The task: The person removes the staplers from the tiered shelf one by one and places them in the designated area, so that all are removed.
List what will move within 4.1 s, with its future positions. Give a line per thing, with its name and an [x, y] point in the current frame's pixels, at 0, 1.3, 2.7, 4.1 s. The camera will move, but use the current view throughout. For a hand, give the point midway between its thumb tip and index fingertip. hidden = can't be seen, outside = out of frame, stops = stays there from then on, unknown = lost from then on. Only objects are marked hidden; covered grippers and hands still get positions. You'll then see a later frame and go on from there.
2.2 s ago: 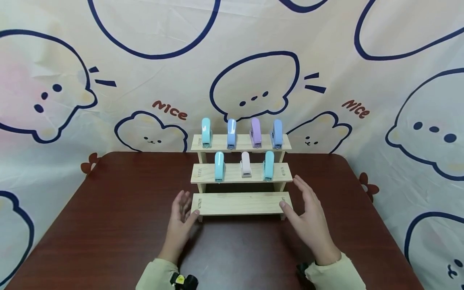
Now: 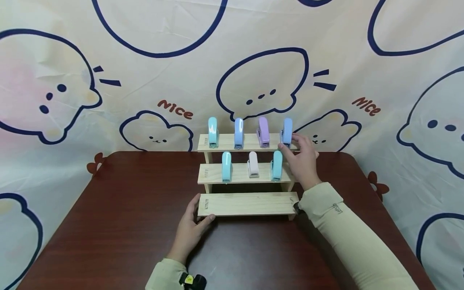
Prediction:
blue stapler: [286, 131] [303, 140] [329, 169] [336, 175]
right hand: [278, 140] [296, 149] [323, 176] [329, 183]

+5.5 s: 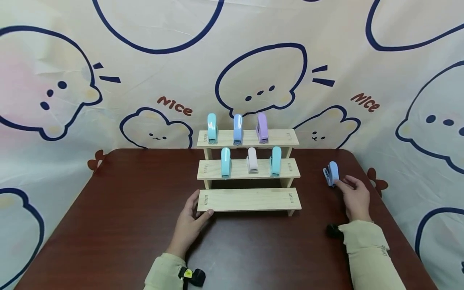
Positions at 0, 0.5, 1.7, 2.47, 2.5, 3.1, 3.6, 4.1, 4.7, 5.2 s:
teal stapler: [276, 161] [276, 161] [276, 161] [276, 161] [276, 161] [276, 161] [276, 161] [276, 159] [277, 159] [286, 158]
right hand: [338, 177] [342, 179] [334, 171] [319, 172] [318, 172] [297, 164] [279, 156] [272, 160] [273, 161] [284, 159]

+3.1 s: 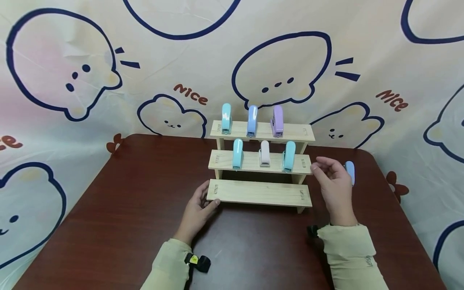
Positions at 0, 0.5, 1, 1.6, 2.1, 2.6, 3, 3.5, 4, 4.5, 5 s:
teal stapler: [289, 156] [289, 156] [289, 154] [290, 154] [300, 154] [324, 153] [331, 157] [331, 165] [328, 169] stops
right hand: [311, 161] [292, 152] [285, 155] [286, 156] [297, 155] [321, 154] [329, 158] [328, 167] [325, 170] [323, 172] [327, 169]

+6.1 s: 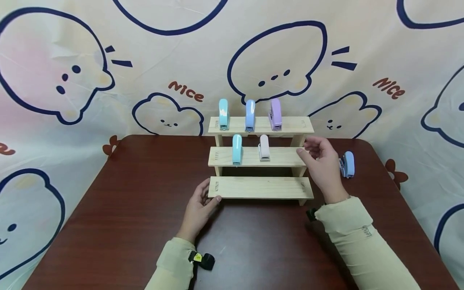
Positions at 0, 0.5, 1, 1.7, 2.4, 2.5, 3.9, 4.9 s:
purple stapler: [276, 114] [276, 114] [275, 113] [277, 115] [301, 119] [307, 121] [368, 156] [368, 166]
right hand: [299, 142] [277, 123] [269, 121] [273, 123] [297, 129] [302, 131] [364, 160] [365, 170]

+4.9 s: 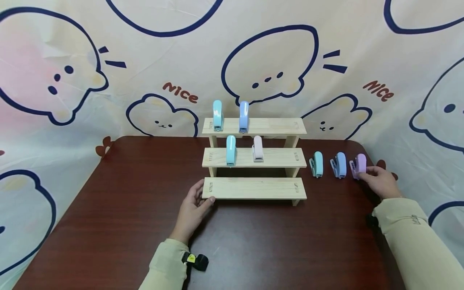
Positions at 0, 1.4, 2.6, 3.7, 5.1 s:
pale pink stapler: [257, 149] [257, 149] [257, 149] [258, 147] [304, 162]
right hand: [357, 171] [371, 175] [286, 152] [254, 154] [301, 169]

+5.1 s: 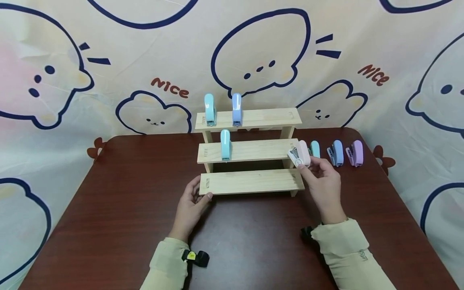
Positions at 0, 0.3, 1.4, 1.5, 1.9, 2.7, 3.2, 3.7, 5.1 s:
pale pink stapler: [300, 154] [311, 155] [335, 172] [336, 173] [336, 175] stops
right hand: [297, 161] [309, 161] [334, 176] [334, 177] [333, 180] [333, 170] [292, 150] [260, 125] [235, 119]

